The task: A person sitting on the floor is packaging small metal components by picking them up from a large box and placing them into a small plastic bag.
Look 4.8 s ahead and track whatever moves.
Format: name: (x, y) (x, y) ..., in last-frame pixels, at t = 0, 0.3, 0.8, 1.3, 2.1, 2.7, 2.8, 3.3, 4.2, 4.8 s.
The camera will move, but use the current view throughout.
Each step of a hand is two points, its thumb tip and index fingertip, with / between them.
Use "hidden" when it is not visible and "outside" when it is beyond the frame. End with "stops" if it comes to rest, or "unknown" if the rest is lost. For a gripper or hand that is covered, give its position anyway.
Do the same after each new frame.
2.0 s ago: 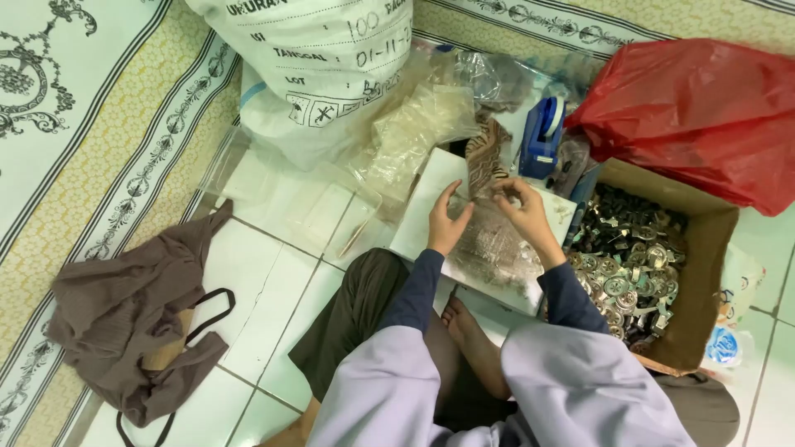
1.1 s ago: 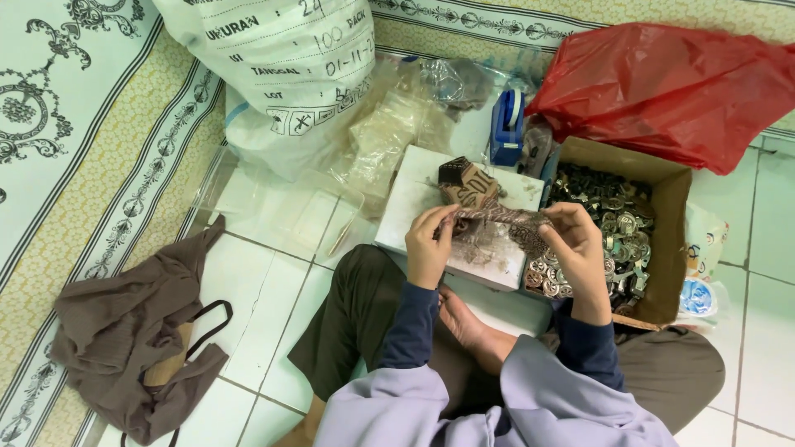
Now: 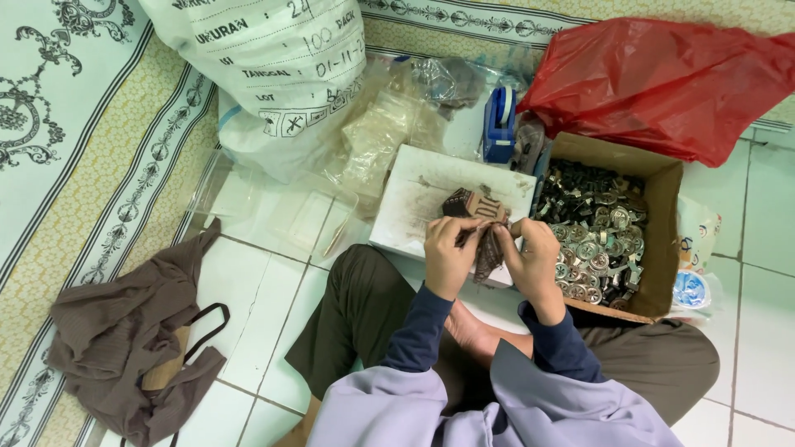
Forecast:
brown patterned cloth: (478, 217) (476, 218) (473, 218) (457, 218) (475, 240) (467, 251) (467, 250) (470, 257) (479, 236) (478, 252)
left hand: (477, 227)/(479, 221) (463, 228)/(455, 244) (454, 220)/(458, 233) (453, 248)/(455, 218) (478, 249)/(481, 246) (458, 226)/(467, 251) (457, 226)/(470, 243) (473, 247)/(484, 250) (479, 248)/(485, 242) (463, 245)/(472, 255)
right hand: (499, 225)/(512, 243) (504, 231)/(487, 228) (481, 262)/(469, 261) (587, 224)/(525, 197) (575, 247)/(504, 212) (553, 264)/(498, 219) (563, 261)/(503, 217) (563, 235)/(500, 213) (557, 240)/(485, 241) (532, 245)/(482, 258)

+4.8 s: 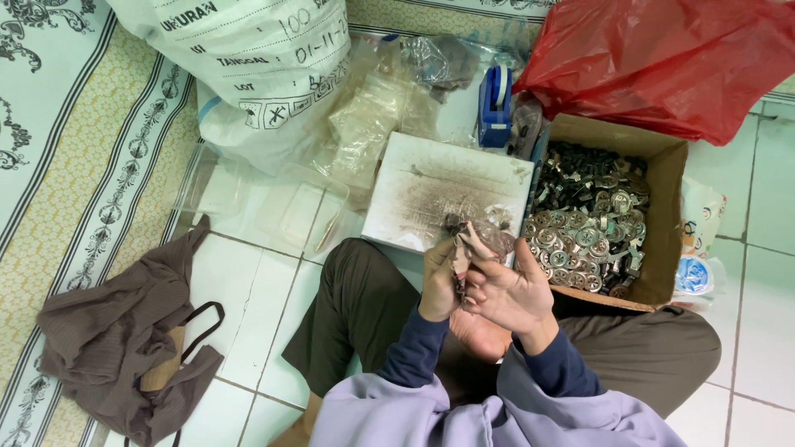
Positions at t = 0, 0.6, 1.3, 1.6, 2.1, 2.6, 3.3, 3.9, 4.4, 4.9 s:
brown patterned cloth: (472, 248) (475, 235) (470, 244) (454, 235) (464, 247) (468, 255) (472, 253) (471, 251) (470, 259) (476, 246)
left hand: (456, 242)/(466, 252) (468, 242)/(479, 240) (433, 224)/(443, 237) (432, 225)/(455, 229) (470, 237)/(488, 259) (457, 233)/(476, 241) (465, 232)/(479, 248) (453, 245)/(473, 236) (466, 245)/(477, 257) (488, 256)/(498, 243)
right hand: (528, 242)/(474, 258) (540, 232)/(478, 239) (465, 282)/(441, 255) (575, 247)/(514, 203) (563, 241)/(504, 203) (577, 244)/(515, 197) (588, 243)/(511, 198) (609, 236)/(543, 189) (583, 233)/(509, 196) (494, 244)/(499, 218)

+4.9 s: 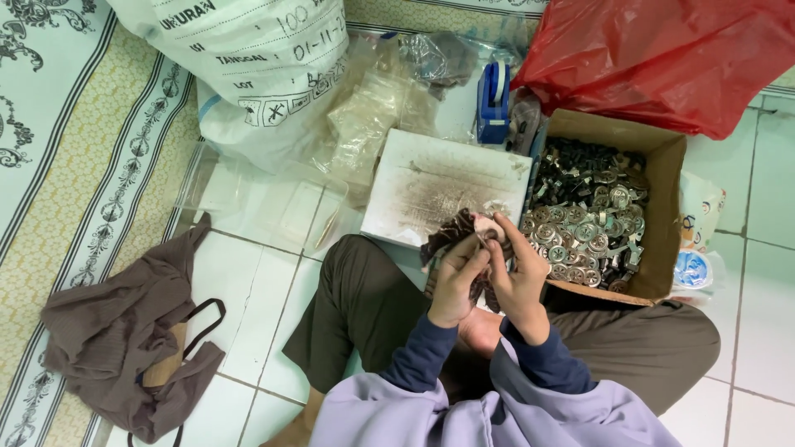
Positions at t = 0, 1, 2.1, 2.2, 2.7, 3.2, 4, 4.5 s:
brown patterned cloth: (472, 242) (469, 246) (569, 246) (569, 239) (532, 255) (515, 262) (521, 233) (500, 233)
left hand: (484, 252)/(494, 239) (492, 262)/(492, 261) (380, 195)/(397, 163) (364, 194)/(397, 166) (400, 226)/(469, 194) (420, 253)/(497, 207) (424, 232)/(500, 205) (443, 223)/(506, 224)
right hand: (490, 240)/(495, 213) (494, 264)/(478, 232) (541, 254)/(516, 243) (538, 252)/(515, 240) (519, 237)/(504, 215) (504, 242)/(500, 211) (527, 211)/(518, 181) (527, 196)/(507, 222)

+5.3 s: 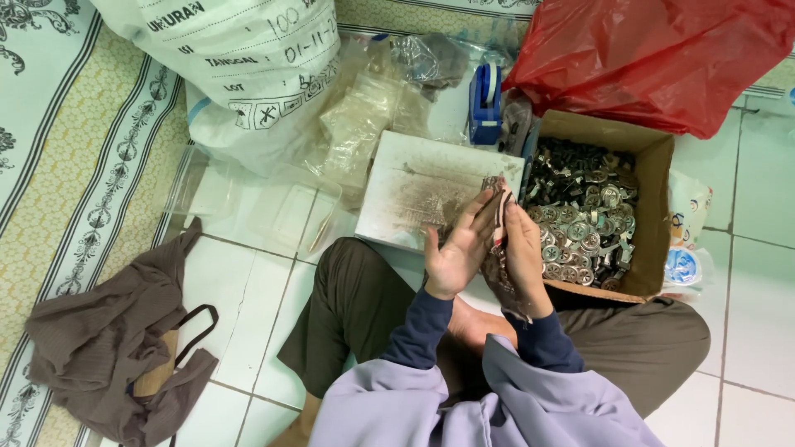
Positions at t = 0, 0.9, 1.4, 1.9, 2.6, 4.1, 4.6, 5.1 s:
brown patterned cloth: (499, 242) (536, 234) (504, 247) (507, 227) (502, 248) (455, 188) (439, 122) (454, 132)
left hand: (420, 229)/(492, 191) (421, 222)/(479, 193) (429, 226)/(499, 199) (511, 232)/(509, 198) (497, 242)/(513, 210) (448, 207)/(445, 201) (438, 164)/(432, 128) (449, 184)/(440, 155)
right hand: (513, 206)/(494, 226) (581, 200)/(536, 195) (526, 216)/(508, 228) (522, 234)/(504, 230) (511, 233)/(505, 226) (472, 205)/(476, 200) (460, 150)/(463, 128) (471, 167)/(474, 161)

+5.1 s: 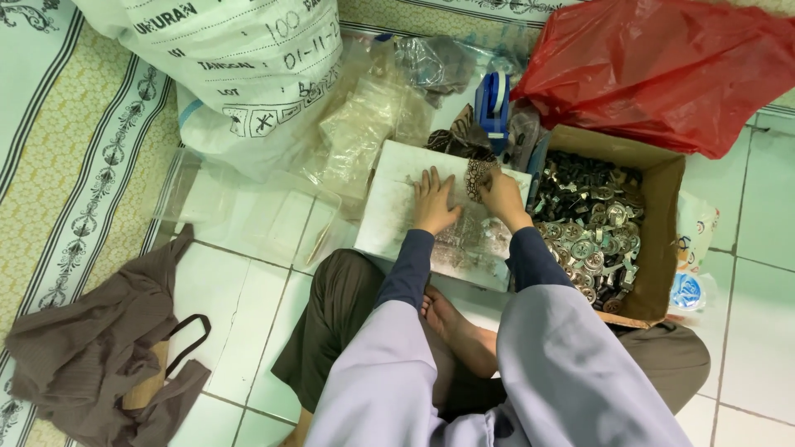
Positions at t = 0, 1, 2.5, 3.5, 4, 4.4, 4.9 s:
left hand: (460, 206)/(451, 175) (462, 205)/(452, 180) (550, 274)/(544, 246) (572, 260)/(565, 246) (568, 250)/(564, 250) (561, 244)/(559, 243) (573, 253)/(570, 248)
right hand: (483, 189)/(486, 182) (473, 198)/(480, 175) (572, 271)/(580, 268) (583, 257)/(583, 253) (590, 258)/(594, 248) (588, 262)/(588, 253) (586, 257)/(585, 254)

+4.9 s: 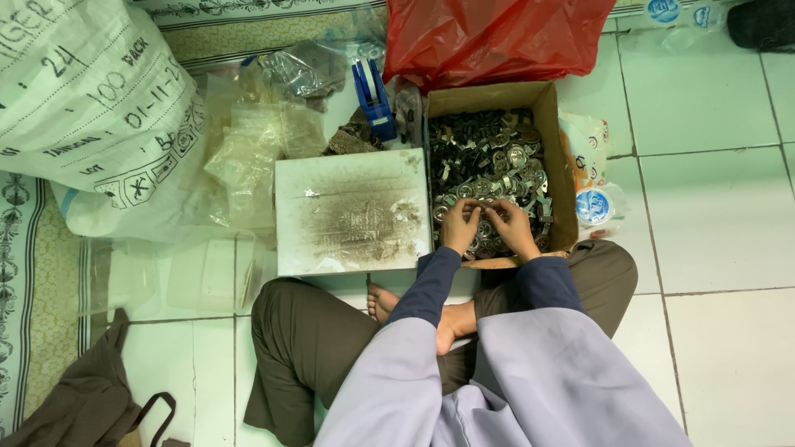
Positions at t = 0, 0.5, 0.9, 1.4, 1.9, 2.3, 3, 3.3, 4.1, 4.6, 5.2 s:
small stack of round metal components: (482, 205) (483, 204) (479, 203) (386, 200) (388, 202) (386, 202) (387, 200) (384, 200) stops
left hand: (477, 208)/(475, 204) (480, 208)/(477, 207) (475, 208)/(472, 203) (376, 205)/(369, 195) (376, 209)/(369, 199) (379, 209)/(369, 201) (378, 210)/(369, 199) (376, 206)/(366, 191) (469, 229)/(470, 210) (474, 218)/(471, 212) (472, 208)/(467, 202)
right hand: (488, 208)/(488, 206) (487, 208)/(488, 206) (480, 205)/(479, 203) (387, 202)/(387, 201) (385, 208)/(385, 198) (385, 216)/(382, 200) (389, 216)/(384, 198) (416, 205)/(420, 183) (474, 238)/(486, 205) (486, 219)/(491, 210) (497, 208)/(499, 204)

